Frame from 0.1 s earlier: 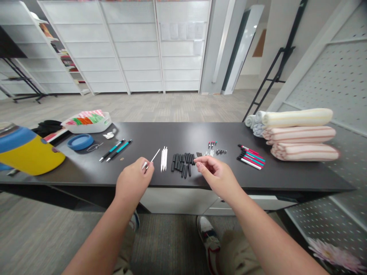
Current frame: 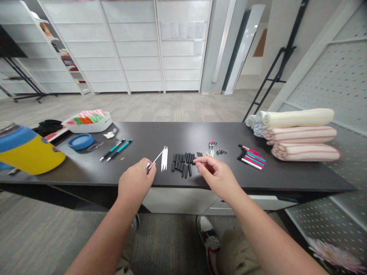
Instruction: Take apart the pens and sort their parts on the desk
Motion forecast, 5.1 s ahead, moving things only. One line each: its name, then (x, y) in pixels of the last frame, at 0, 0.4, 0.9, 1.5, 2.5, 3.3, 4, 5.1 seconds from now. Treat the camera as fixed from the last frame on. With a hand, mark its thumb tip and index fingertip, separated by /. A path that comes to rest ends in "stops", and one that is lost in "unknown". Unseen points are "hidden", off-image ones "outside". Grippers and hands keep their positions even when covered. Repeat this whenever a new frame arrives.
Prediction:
white pen barrel: (147, 167) (154, 169) (169, 167) (192, 164) (201, 160) (215, 154) (228, 182) (215, 159)
left hand: (153, 165)/(149, 170) (160, 167)/(158, 170) (176, 163)/(181, 165) (186, 159)/(193, 161) (191, 162)/(194, 161) (194, 162)/(194, 162) (194, 162)/(192, 161) (192, 161)/(192, 165)
right hand: (197, 165)/(194, 164) (196, 166)/(193, 167) (189, 177)/(187, 173) (202, 165)/(200, 164) (212, 158)/(211, 157) (215, 158)/(219, 159) (218, 173)/(224, 180) (215, 161)/(204, 159)

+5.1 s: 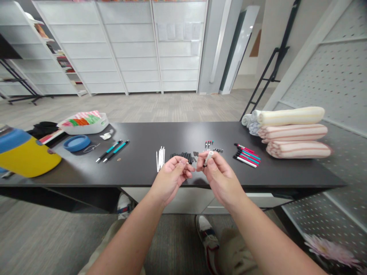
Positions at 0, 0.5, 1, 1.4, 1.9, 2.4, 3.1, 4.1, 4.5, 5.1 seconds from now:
white pen barrel: (209, 157) (204, 171) (207, 160) (201, 169) (218, 163) (215, 157) (221, 162) (223, 161) (221, 158) (217, 155)
right hand: (209, 159)/(199, 158) (202, 171)/(193, 169) (205, 167)/(200, 165) (191, 170)/(188, 167) (205, 160)/(204, 162) (213, 161)/(216, 163) (220, 165)/(221, 169) (219, 164)/(222, 168) (216, 160)/(220, 164) (213, 156)/(216, 161)

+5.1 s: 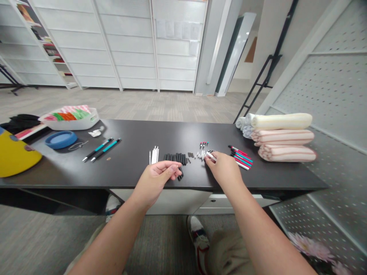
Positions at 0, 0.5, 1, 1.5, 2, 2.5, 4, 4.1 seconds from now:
white pen barrel: (211, 157) (199, 173) (206, 165) (206, 162) (202, 173) (199, 173) (234, 167) (233, 167)
left hand: (177, 166)/(180, 166) (178, 166)/(183, 172) (179, 169)/(187, 170) (180, 170)/(186, 174) (181, 170)/(186, 175) (181, 170)/(186, 176) (194, 201)/(196, 210) (196, 209)/(197, 220)
right hand: (207, 158)/(210, 162) (185, 173)/(181, 166) (199, 166)/(200, 167) (201, 165)/(205, 165) (202, 172)/(199, 165) (199, 172)/(196, 165) (239, 173)/(237, 172) (239, 173)/(235, 171)

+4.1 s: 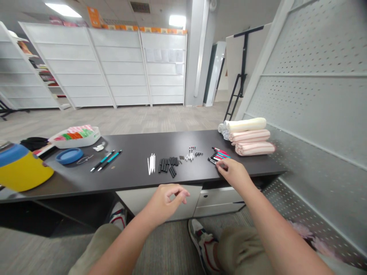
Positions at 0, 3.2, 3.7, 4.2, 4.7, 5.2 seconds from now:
teal pen (barrel): (112, 158) (128, 158) (172, 178) (173, 180) (172, 178) (169, 170)
small silver pen clicker cap: (121, 151) (136, 155) hidden hidden hidden (177, 169)
left hand: (186, 193)/(187, 201) (125, 161)/(128, 158) (161, 183)/(169, 177) (168, 186)/(172, 179) (168, 183)/(171, 179) (165, 174)/(167, 170)

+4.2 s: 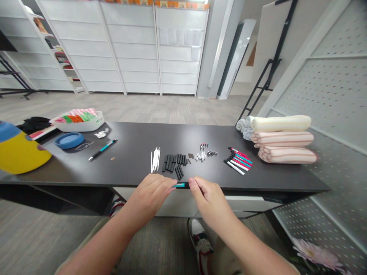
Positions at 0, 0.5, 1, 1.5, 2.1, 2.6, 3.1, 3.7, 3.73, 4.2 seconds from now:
teal pen (barrel): (179, 186) (178, 183) (175, 171) (175, 170) (175, 170) (175, 170) (175, 169) (173, 167) stops
small silver pen clicker cap: hidden hidden (185, 171) (185, 170) (185, 169) (185, 169) (185, 168) (195, 163) (198, 161) (215, 140)
left hand: (172, 191)/(178, 184) (172, 188)/(176, 183) (169, 175)/(173, 170) (169, 174)/(173, 169) (170, 174)/(173, 169) (170, 174)/(173, 169) (170, 173)/(173, 168) (167, 172)/(171, 166) stops
right hand: (189, 180)/(198, 196) (190, 180)/(194, 193) (184, 174)/(183, 170) (187, 171)/(185, 175) (187, 172)/(185, 171) (186, 172)/(185, 170) (188, 171)/(185, 171) (197, 166)/(196, 165) (199, 164)/(199, 162) (219, 142)/(216, 143)

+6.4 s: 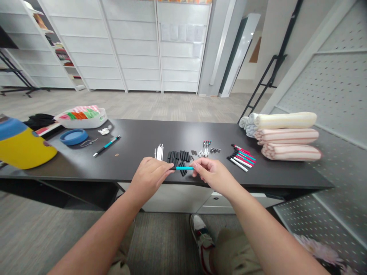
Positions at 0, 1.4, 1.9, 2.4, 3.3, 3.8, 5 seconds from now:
black rubber pen grip: (173, 168) (177, 171) (176, 173) (177, 173) (182, 174) (180, 169) (176, 166)
left hand: (171, 172)/(174, 167) (173, 175)/(170, 175) (172, 176)/(170, 176) (174, 176)/(170, 177) (175, 172)/(179, 172) (179, 173)/(176, 170) (174, 171)/(174, 167)
right hand: (192, 165)/(191, 171) (194, 163)/(194, 173) (194, 164)/(193, 173) (194, 163)/(193, 173) (194, 162)/(184, 176) (186, 171)/(183, 176) (217, 166)/(217, 169)

